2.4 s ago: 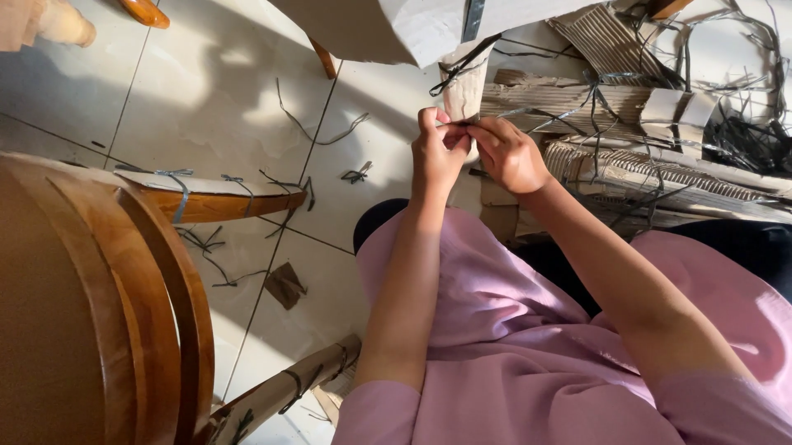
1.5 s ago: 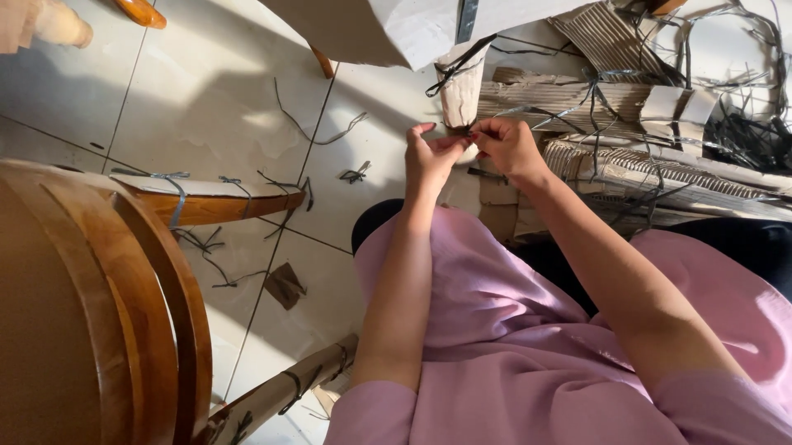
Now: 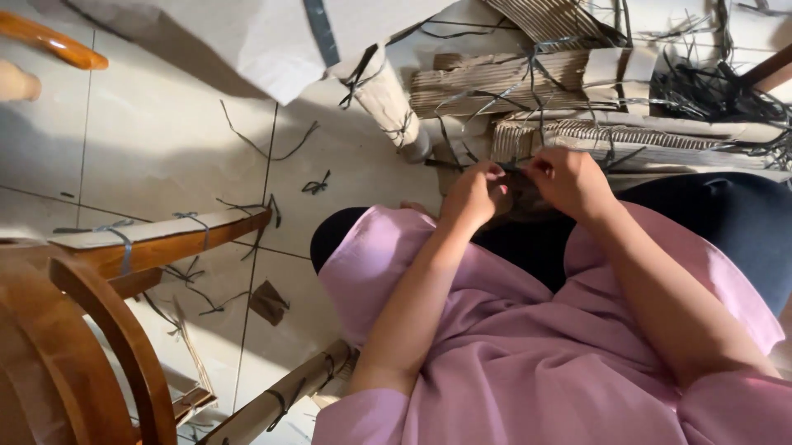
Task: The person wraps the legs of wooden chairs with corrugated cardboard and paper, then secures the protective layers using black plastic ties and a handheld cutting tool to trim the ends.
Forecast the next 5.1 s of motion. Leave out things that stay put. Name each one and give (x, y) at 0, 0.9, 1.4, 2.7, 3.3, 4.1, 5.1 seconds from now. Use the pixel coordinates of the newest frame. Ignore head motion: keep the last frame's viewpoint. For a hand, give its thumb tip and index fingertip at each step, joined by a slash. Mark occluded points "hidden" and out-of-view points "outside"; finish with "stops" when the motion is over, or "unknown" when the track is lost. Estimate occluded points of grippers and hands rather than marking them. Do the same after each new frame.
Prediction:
black plastic tie: (514, 169) (490, 205) (445, 257) (463, 101) (410, 140) (427, 193) (423, 193)
left hand: (504, 189)/(500, 176) (481, 212)/(483, 199) (414, 267)/(422, 258) (367, 177)/(333, 143) (375, 150)/(381, 154) (423, 214)/(427, 216) (423, 192)/(413, 179)
right hand: (529, 171)/(535, 170) (514, 205)/(506, 202) (477, 253)/(465, 247) (478, 98)/(475, 97) (430, 120)/(426, 119) (438, 175)/(436, 176) (427, 191)/(419, 179)

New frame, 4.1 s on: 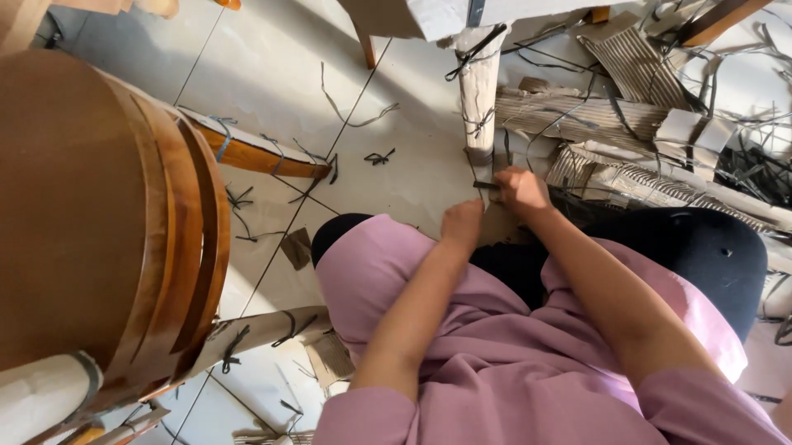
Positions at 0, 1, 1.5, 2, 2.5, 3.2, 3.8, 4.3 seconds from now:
black plastic tie: (483, 194) (485, 188) (482, 175) (484, 172) (481, 172) (477, 182) (480, 177) (487, 172)
left hand: (473, 212)/(476, 216) (483, 189)/(479, 173) (477, 168)/(475, 158) (479, 165)/(479, 165) (476, 163)/(481, 158) (467, 178)/(468, 187) (446, 167)/(445, 171) (443, 174)/(428, 177)
right hand: (498, 182)/(496, 183) (491, 185)/(488, 171) (494, 180)/(486, 175) (498, 180)/(493, 188) (484, 184)/(479, 181) (488, 188)/(484, 190) (495, 182)/(499, 176) (523, 166)/(528, 169)

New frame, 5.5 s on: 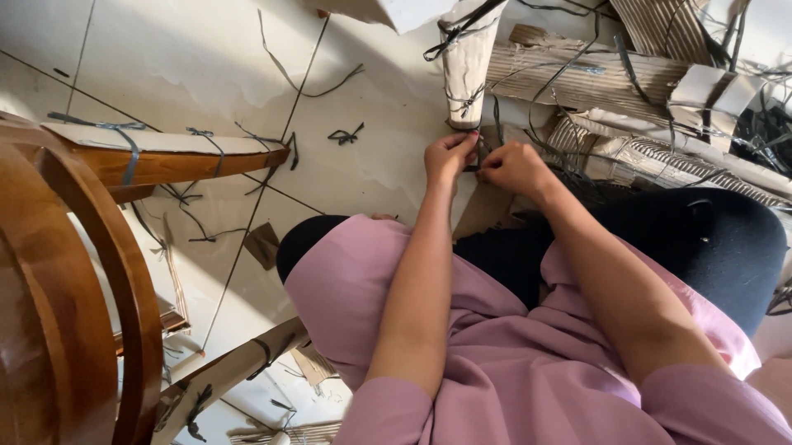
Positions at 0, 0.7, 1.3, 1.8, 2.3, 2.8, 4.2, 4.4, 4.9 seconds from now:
left hand: (478, 134)/(472, 135) (477, 140)/(466, 138) (470, 144)/(463, 139) (469, 146)/(464, 141) (464, 150)/(465, 141) (468, 144)/(464, 140) (478, 148)/(481, 151) (473, 146)/(477, 150) (461, 139)/(461, 144)
right hand: (479, 173)/(479, 169) (489, 149)/(488, 143) (480, 136)/(477, 131) (473, 134)/(474, 133) (471, 152)/(468, 134) (481, 140)/(473, 132) (474, 137)/(472, 134) stops

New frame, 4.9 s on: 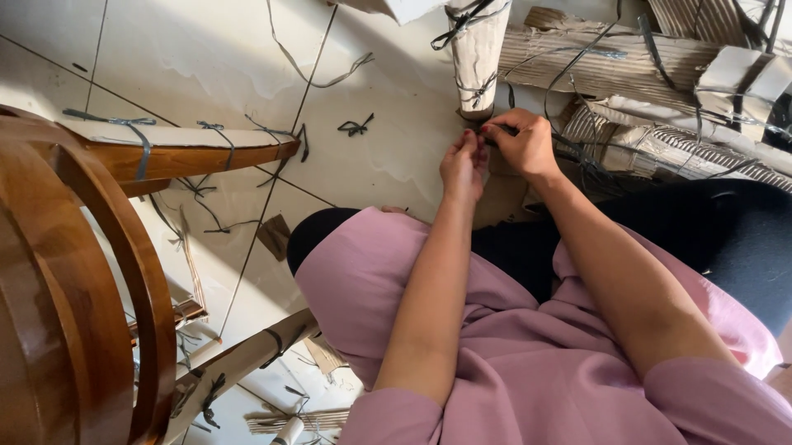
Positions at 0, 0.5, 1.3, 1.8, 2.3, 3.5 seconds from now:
wooden chair with cardboard-covered seat: (474, 15) (474, 15) (474, 15) outside outside outside
left hand: (471, 128)/(471, 133) (452, 126)/(453, 129) (429, 134)/(420, 109) (494, 109)/(459, 52) (471, 93)/(439, 57) (339, 113)/(306, 104)
right hand: (485, 126)/(484, 123) (512, 115)/(511, 113) (527, 93)/(521, 82) (449, 74)/(476, 18) (406, 85)/(444, 37) (532, 31)/outside

